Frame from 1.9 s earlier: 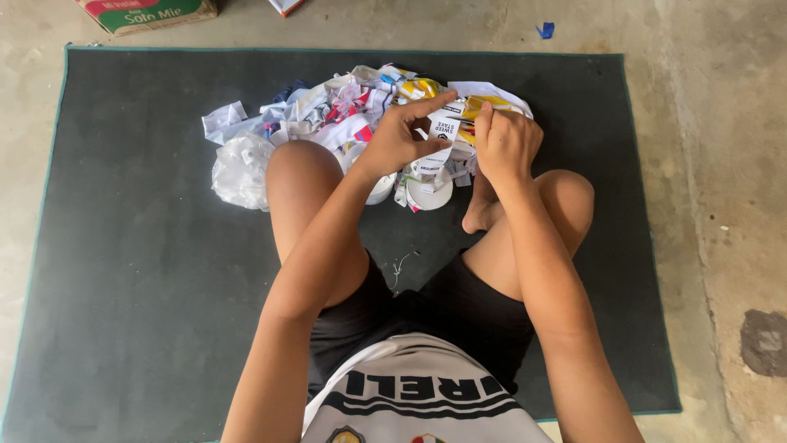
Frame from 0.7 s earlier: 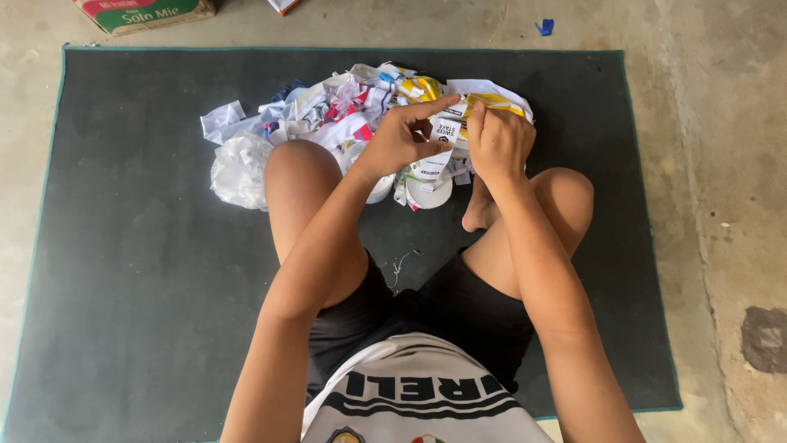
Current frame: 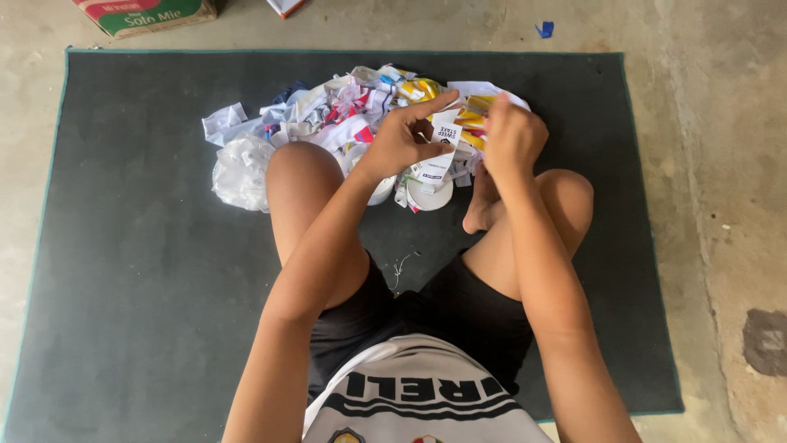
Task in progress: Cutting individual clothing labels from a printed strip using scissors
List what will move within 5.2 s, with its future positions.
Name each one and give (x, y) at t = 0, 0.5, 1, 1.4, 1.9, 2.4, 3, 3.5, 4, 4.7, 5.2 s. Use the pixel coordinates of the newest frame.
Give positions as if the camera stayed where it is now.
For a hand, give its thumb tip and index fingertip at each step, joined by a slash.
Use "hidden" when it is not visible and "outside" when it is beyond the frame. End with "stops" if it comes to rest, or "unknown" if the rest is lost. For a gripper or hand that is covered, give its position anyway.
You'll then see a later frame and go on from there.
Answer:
red and black thread snips: (483, 126) (492, 111) (514, 87) (502, 97) (515, 94) (485, 110) (524, 95) (512, 101) (509, 126) (476, 129) (473, 131)
white printed label strip: (454, 107) (464, 104) (480, 83) (472, 97) (475, 99) (450, 115) (473, 108) (461, 129) (449, 136) stops
white clothing label: (439, 151) (446, 160) (392, 121) (369, 180) hidden hidden hidden hidden hidden hidden hidden
left hand: (453, 148)/(457, 88) (453, 161)/(466, 117) (397, 131)/(390, 116) (368, 173)/(357, 180) (385, 144)/(388, 141) (446, 116)/(409, 49) (466, 169)/(471, 100) (466, 153)/(481, 125) (455, 154)/(465, 97) stops
right hand: (502, 95)/(492, 128) (498, 88)/(465, 81) (478, 99)/(489, 57) (469, 95)/(479, 98) (478, 104)/(483, 64) (468, 131)/(450, 87) (509, 104)/(488, 71) (496, 111)/(477, 84) (520, 96)/(496, 128) (487, 119)/(491, 138) (483, 123)/(489, 142)

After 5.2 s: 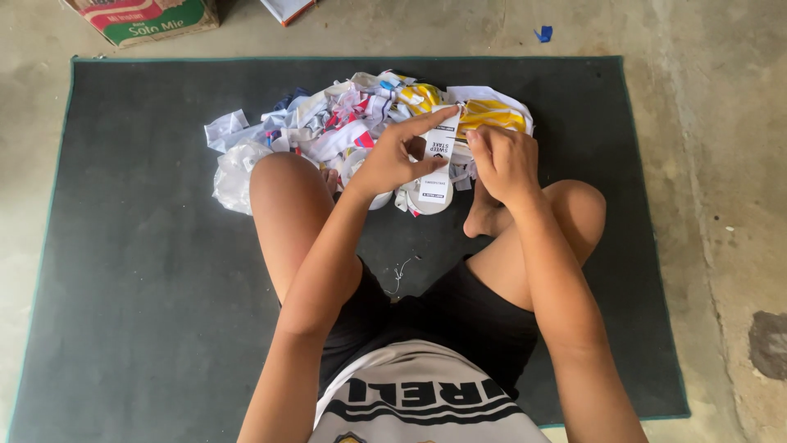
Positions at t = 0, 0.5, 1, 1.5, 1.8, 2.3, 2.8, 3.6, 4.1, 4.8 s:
red and black thread snips: (464, 139) (458, 139) (456, 140) (455, 140) (455, 140) (454, 139) (454, 140) (454, 139) (499, 127) (513, 112)
white printed label strip: (439, 150) (441, 150) (442, 151) (441, 151) (442, 151) (442, 150) (442, 151) (449, 124) (442, 116) (475, 141)
white clothing label: hidden hidden hidden hidden hidden hidden hidden (437, 175) (432, 171) (424, 221)
left hand: (446, 163)/(455, 108) (446, 166)/(457, 113) (447, 166)/(458, 112) (448, 166)/(457, 111) (449, 165)/(458, 111) (448, 164)/(459, 110) (449, 167)/(460, 111) (449, 166)/(458, 106) (443, 160)/(450, 95) (442, 211)/(468, 186)
right hand: (473, 131)/(480, 150) (465, 130)/(474, 149) (465, 130)/(472, 149) (464, 131)/(474, 150) (464, 132)/(475, 151) (463, 131)/(474, 150) (462, 132)/(474, 152) (462, 131)/(475, 149) (513, 105)/(475, 113) (539, 89)/(478, 88)

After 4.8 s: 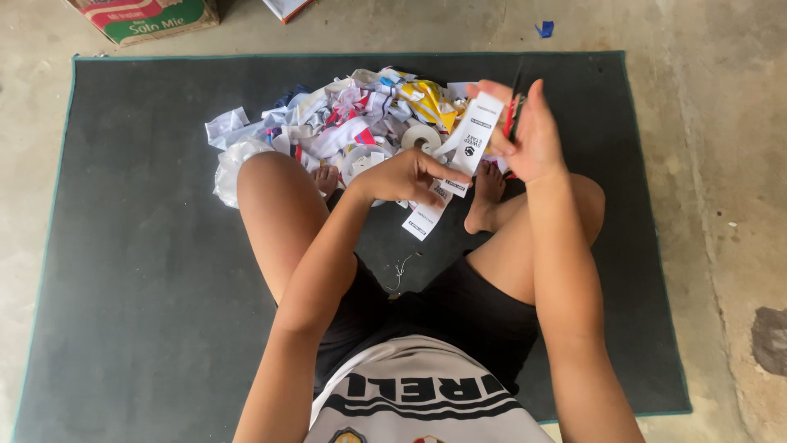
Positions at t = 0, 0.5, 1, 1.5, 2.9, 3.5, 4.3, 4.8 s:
red and black thread snips: (513, 108) (519, 98) (513, 103) (513, 108) (503, 117) (490, 123) (467, 132) (460, 136)
white printed label strip: (475, 138) (468, 126) (482, 117) (482, 123) (460, 155) (438, 153) (429, 148) (433, 150)
white clothing label: (424, 218) (403, 213) (373, 154) (375, 165) hidden hidden hidden hidden
left hand: (442, 208)/(468, 183) (413, 193)/(432, 172) (379, 142)/(375, 143) (386, 162)/(365, 152) (453, 192)/(469, 151) (443, 175)/(447, 119) (438, 152)/(438, 111) (444, 160)/(446, 112)
right hand: (539, 85)/(477, 84) (536, 75)/(486, 75) (531, 79)/(480, 82) (530, 86)/(478, 87) (516, 90)/(475, 104) (494, 95)/(492, 125) (487, 110)/(482, 143) (479, 112)/(474, 147)

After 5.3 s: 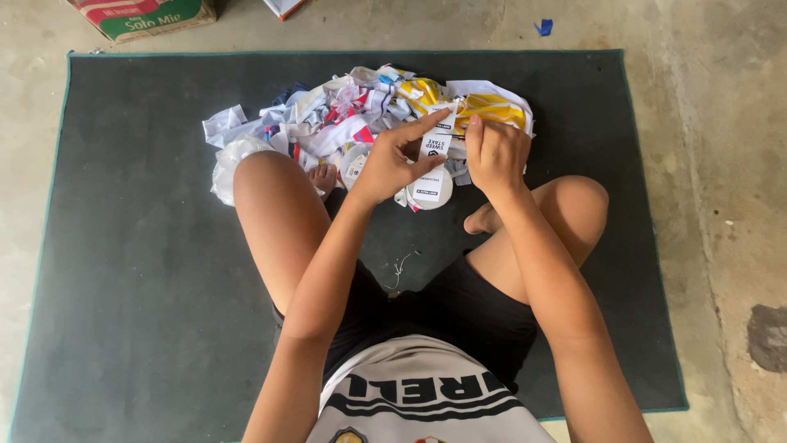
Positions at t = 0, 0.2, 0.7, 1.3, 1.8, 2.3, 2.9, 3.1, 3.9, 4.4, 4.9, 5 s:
red and black thread snips: (459, 137) (459, 137) (458, 137) (458, 136) (458, 137) (457, 137) (456, 137) (456, 138) (453, 139) (452, 139) (483, 127) (483, 124)
white printed label strip: (434, 149) (434, 148) (435, 148) (435, 147) (436, 148) (435, 148) (435, 149) (436, 149) (444, 123) (445, 122) (439, 115) (444, 112)
right hand: (475, 114)/(476, 149) (477, 114)/(474, 149) (476, 115)/(474, 148) (474, 114)/(475, 148) (476, 114)/(477, 148) (474, 114)/(477, 148) (475, 114)/(477, 148) (472, 115)/(474, 148) (471, 116)/(473, 151) (468, 116)/(471, 152) (512, 96)/(452, 101) (514, 95)/(456, 93)

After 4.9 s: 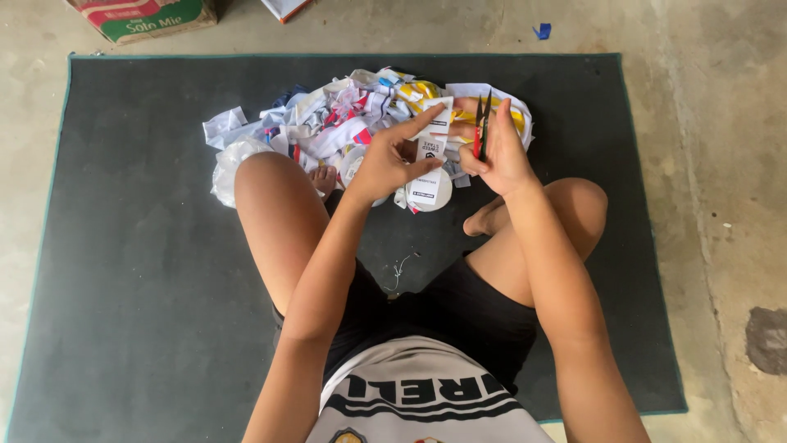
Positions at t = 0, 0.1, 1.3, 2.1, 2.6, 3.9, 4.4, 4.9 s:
red and black thread snips: (482, 128) (482, 125) (514, 105) (510, 104) (499, 113) (492, 124) (464, 137) (461, 141)
white printed label strip: (438, 116) (443, 113) (473, 129) (482, 119) (475, 122) (442, 154) (427, 147) (432, 151)
white clothing label: (427, 174) (428, 174) (407, 217) (373, 157) hidden hidden hidden hidden
left hand: (438, 165)/(441, 111) (440, 168)/(444, 117) (421, 209)/(443, 177) (382, 145)/(375, 165) (404, 138)/(397, 136) (453, 159)/(456, 119) (439, 153)/(433, 104) (443, 162)/(440, 113)
right hand: (510, 97)/(451, 102) (513, 96)/(455, 94) (529, 75)/(482, 82) (514, 88)/(482, 85) (506, 90)/(470, 93) (495, 107)/(470, 102) (482, 112)/(479, 146) (476, 119)/(475, 153)

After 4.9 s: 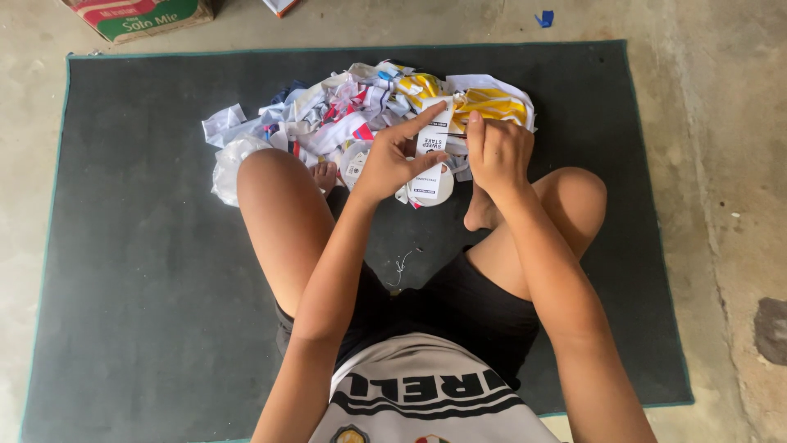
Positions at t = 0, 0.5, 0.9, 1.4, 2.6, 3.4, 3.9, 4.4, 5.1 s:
red and black thread snips: (461, 135) (456, 135) (456, 136) (455, 136) (455, 136) (454, 136) (451, 138) (454, 135) (501, 112)
white printed label strip: (432, 146) (434, 146) (433, 146) (433, 146) (434, 146) (435, 144) (443, 119) (440, 115) (460, 126)
white clothing label: hidden hidden hidden hidden hidden hidden (431, 172) (429, 171) (430, 192)
left hand: (442, 157)/(438, 107) (444, 160)/(440, 108) (443, 160)/(438, 107) (444, 161)/(440, 106) (443, 160)/(438, 106) (445, 161)/(440, 106) (451, 164)/(446, 105) (449, 162)/(441, 102) (453, 175)/(459, 132)
right hand: (476, 113)/(475, 148) (470, 115)/(474, 149) (468, 114)/(473, 149) (470, 114)/(475, 151) (469, 114)/(475, 150) (469, 115)/(474, 149) (466, 116)/(471, 148) (470, 113)/(473, 148) (528, 80)/(464, 82)

